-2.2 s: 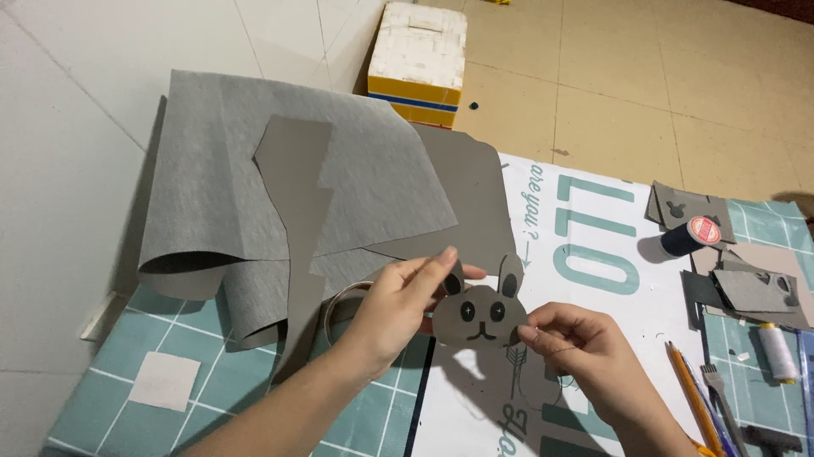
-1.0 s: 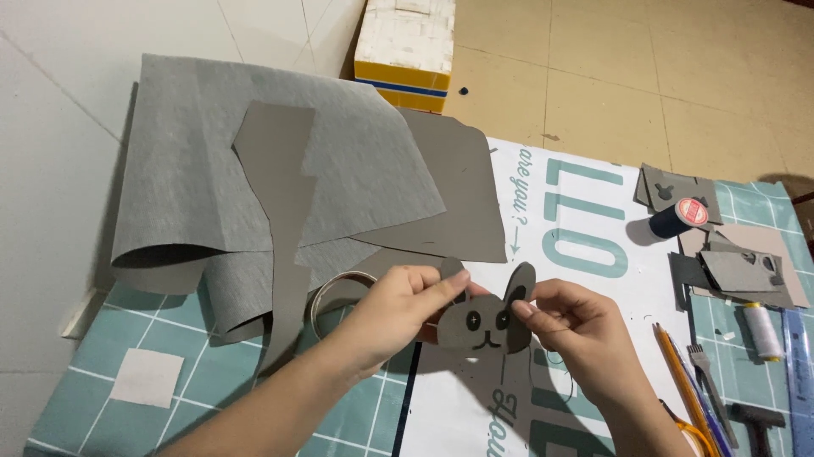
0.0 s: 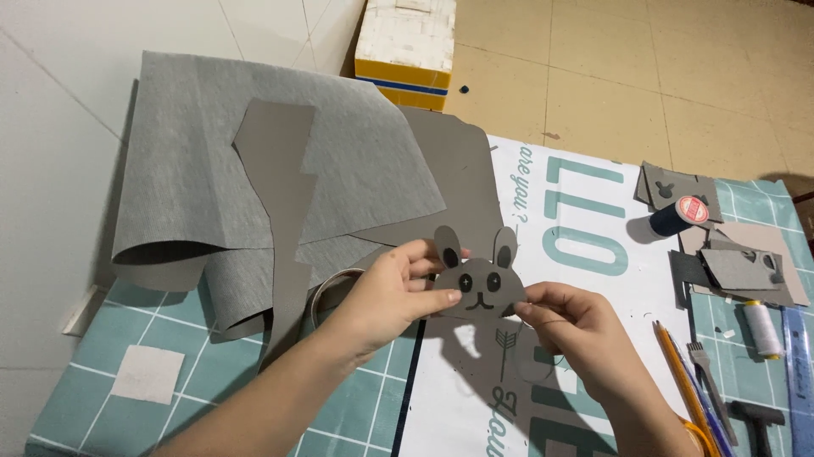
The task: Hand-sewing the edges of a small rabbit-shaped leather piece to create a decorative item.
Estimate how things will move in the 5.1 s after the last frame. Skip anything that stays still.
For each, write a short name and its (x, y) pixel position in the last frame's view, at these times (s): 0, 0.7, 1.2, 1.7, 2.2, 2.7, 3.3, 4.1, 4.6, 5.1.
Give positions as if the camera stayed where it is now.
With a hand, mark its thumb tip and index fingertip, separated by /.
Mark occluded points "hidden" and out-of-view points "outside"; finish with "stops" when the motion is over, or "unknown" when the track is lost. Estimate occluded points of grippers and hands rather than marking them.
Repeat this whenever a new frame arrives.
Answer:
gray rabbit-shaped leather piece: (476, 288) (467, 355) (478, 397) (448, 355) (428, 332) (448, 335) (470, 356) (497, 315) stops
sewing needle with black thread: (516, 312) (501, 352) (493, 352) (599, 269) (600, 276) (605, 271) (531, 315) (538, 363) (532, 373) (533, 371)
left hand: (461, 296)/(468, 256) (479, 357)/(483, 327) (486, 370)/(481, 357) (445, 317)/(468, 318) (430, 282)/(457, 288) (458, 301)/(478, 282) (488, 335)/(491, 335) (486, 320)/(509, 336) (494, 326)/(510, 346) (495, 325)/(511, 347)
right hand: (521, 308)/(517, 309) (503, 359)/(500, 368) (500, 352)/(498, 359) (616, 282)/(596, 240) (644, 301)/(607, 250) (630, 268)/(615, 236) (538, 323)/(540, 311) (568, 329)/(554, 351) (549, 345)/(546, 361) (554, 341)/(546, 358)

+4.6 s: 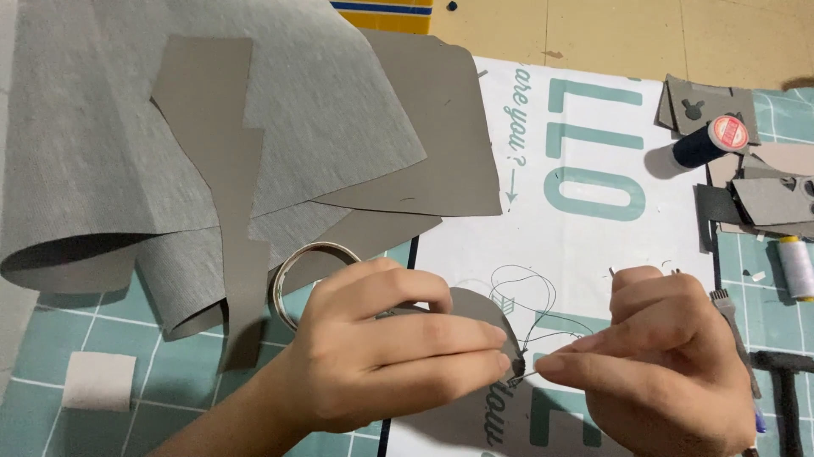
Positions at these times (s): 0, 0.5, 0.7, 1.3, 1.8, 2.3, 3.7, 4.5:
gray rabbit-shaped leather piece: (481, 324) (482, 322) (481, 324) (483, 327) (483, 327) (482, 326) (486, 370) (457, 407)
sewing needle with black thread: (529, 373) (530, 370) (531, 371) (531, 372) (531, 370) (531, 369) (530, 365) (506, 353)
left hand: (472, 340)/(497, 360) (475, 337)/(499, 359) (474, 338)/(499, 359) (469, 339)/(499, 360) (470, 337)/(499, 357) (472, 339)/(499, 355) (489, 368)/(498, 359) (488, 352)/(484, 357)
right hand: (551, 335)/(546, 358) (557, 330)/(547, 354) (555, 330)/(546, 354) (562, 326)/(547, 356) (570, 322)/(549, 349) (569, 325)/(550, 352) (574, 318)/(552, 344) (509, 343)/(509, 350)

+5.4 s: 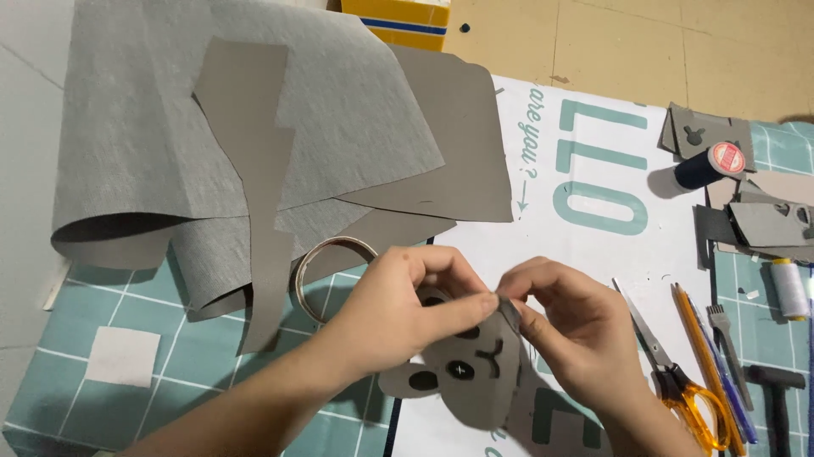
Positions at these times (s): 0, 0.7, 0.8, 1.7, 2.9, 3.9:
gray rabbit-shaped leather piece: (473, 355) (456, 345) (458, 346) (474, 361) (464, 357) (472, 376)
sewing needle with black thread: (500, 296) (549, 251) (566, 230) (523, 298) (500, 312) (555, 277)
left hand: (495, 302)/(485, 306) (474, 281)/(469, 292) (476, 284)/(471, 294) (482, 309)/(472, 318) (472, 309)/(468, 317) (496, 329)/(492, 335)
right hand: (515, 301)/(506, 296) (570, 241)/(559, 245) (576, 240)/(574, 221) (522, 298)/(523, 297) (509, 308)/(509, 315) (597, 257)/(597, 256)

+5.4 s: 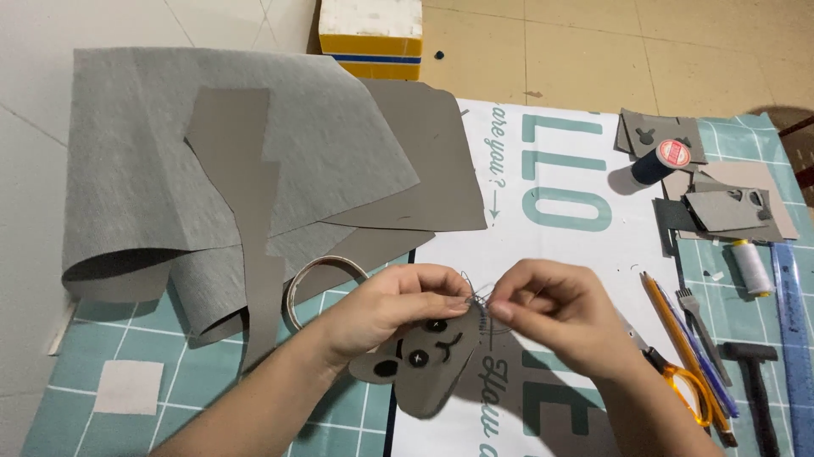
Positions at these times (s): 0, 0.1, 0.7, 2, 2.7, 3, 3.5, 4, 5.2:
gray rabbit-shaped leather piece: (432, 353) (435, 357) (443, 347) (452, 354) (444, 392) (432, 428) (446, 414) (462, 399) (471, 349)
sewing needle with black thread: (487, 305) (488, 297) (502, 314) (507, 274) (605, 257) (689, 255) (533, 325) (486, 346) (504, 321)
left hand: (467, 305)/(464, 314) (463, 302)/(462, 309) (450, 285)/(437, 296) (452, 292)/(441, 301) (466, 332)/(457, 337) (468, 387)/(452, 385) (469, 374)/(470, 373) (473, 351)/(463, 353) (485, 339)/(493, 339)
right hand: (493, 310)/(496, 314) (499, 298)/(507, 308) (510, 317)/(519, 292) (523, 262)/(530, 277) (619, 209)/(679, 244) (755, 188)/(746, 256) (549, 336)/(528, 287) (502, 356)/(490, 341) (526, 308)/(545, 345)

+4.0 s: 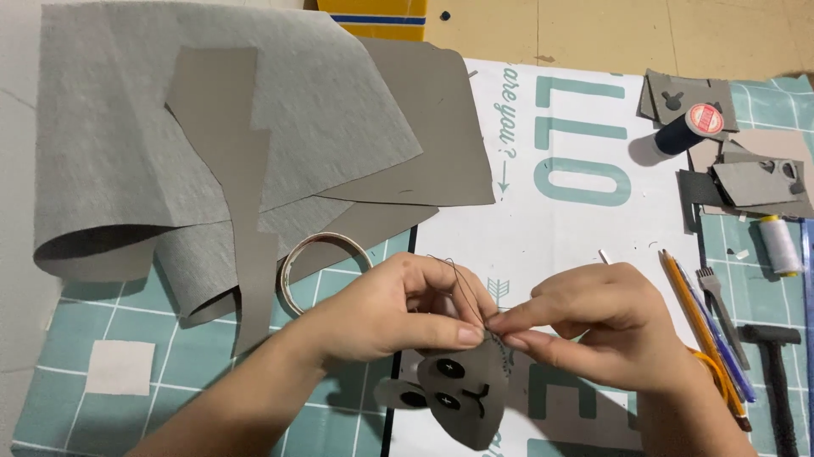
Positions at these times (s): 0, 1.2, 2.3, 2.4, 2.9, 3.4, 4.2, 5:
gray rabbit-shaped leather piece: (466, 387) (476, 334) (499, 398) (498, 396) (496, 380) (492, 362) (482, 344) (496, 395)
sewing needle with black thread: (493, 330) (513, 302) (505, 309) (503, 304) (519, 313) (506, 302) (522, 275) (563, 261)
left hand: (479, 336)/(467, 338) (492, 323)/(501, 323) (497, 369)/(539, 318) (496, 359)/(543, 317) (497, 346)/(513, 337) (494, 320)/(499, 308) (482, 311)/(485, 303) (500, 352)/(514, 337)
right hand: (511, 341)/(497, 326) (538, 289)/(556, 328) (508, 305)/(514, 310) (510, 303)/(512, 302) (531, 310)/(530, 288) (492, 317)/(504, 310) (527, 276)/(527, 285) (579, 243)/(572, 249)

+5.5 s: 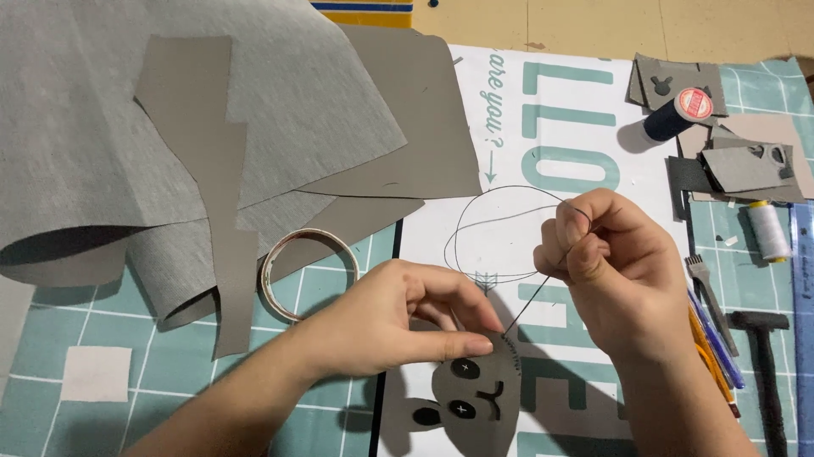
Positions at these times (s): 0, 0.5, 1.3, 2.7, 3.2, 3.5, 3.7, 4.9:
gray rabbit-shaped leather piece: (478, 394) (464, 389) (450, 361) (444, 313) (458, 291) stops
sewing needle with black thread: (549, 260) (549, 266) (519, 244) (533, 274) (507, 323) (510, 333) stops
left hand: (488, 351)/(495, 333) (485, 343)/(508, 338) (480, 309)/(478, 314) (474, 314)/(482, 307) (442, 306)/(474, 310) (442, 307)/(474, 316) (446, 306)/(474, 318) (455, 310)/(473, 322)
right hand: (578, 241)/(573, 245) (582, 242)/(577, 243) (529, 225)/(529, 241) (566, 255)/(582, 243) (569, 285)/(526, 304) (556, 306)/(527, 318) (544, 306)/(521, 312) (541, 304)/(523, 311)

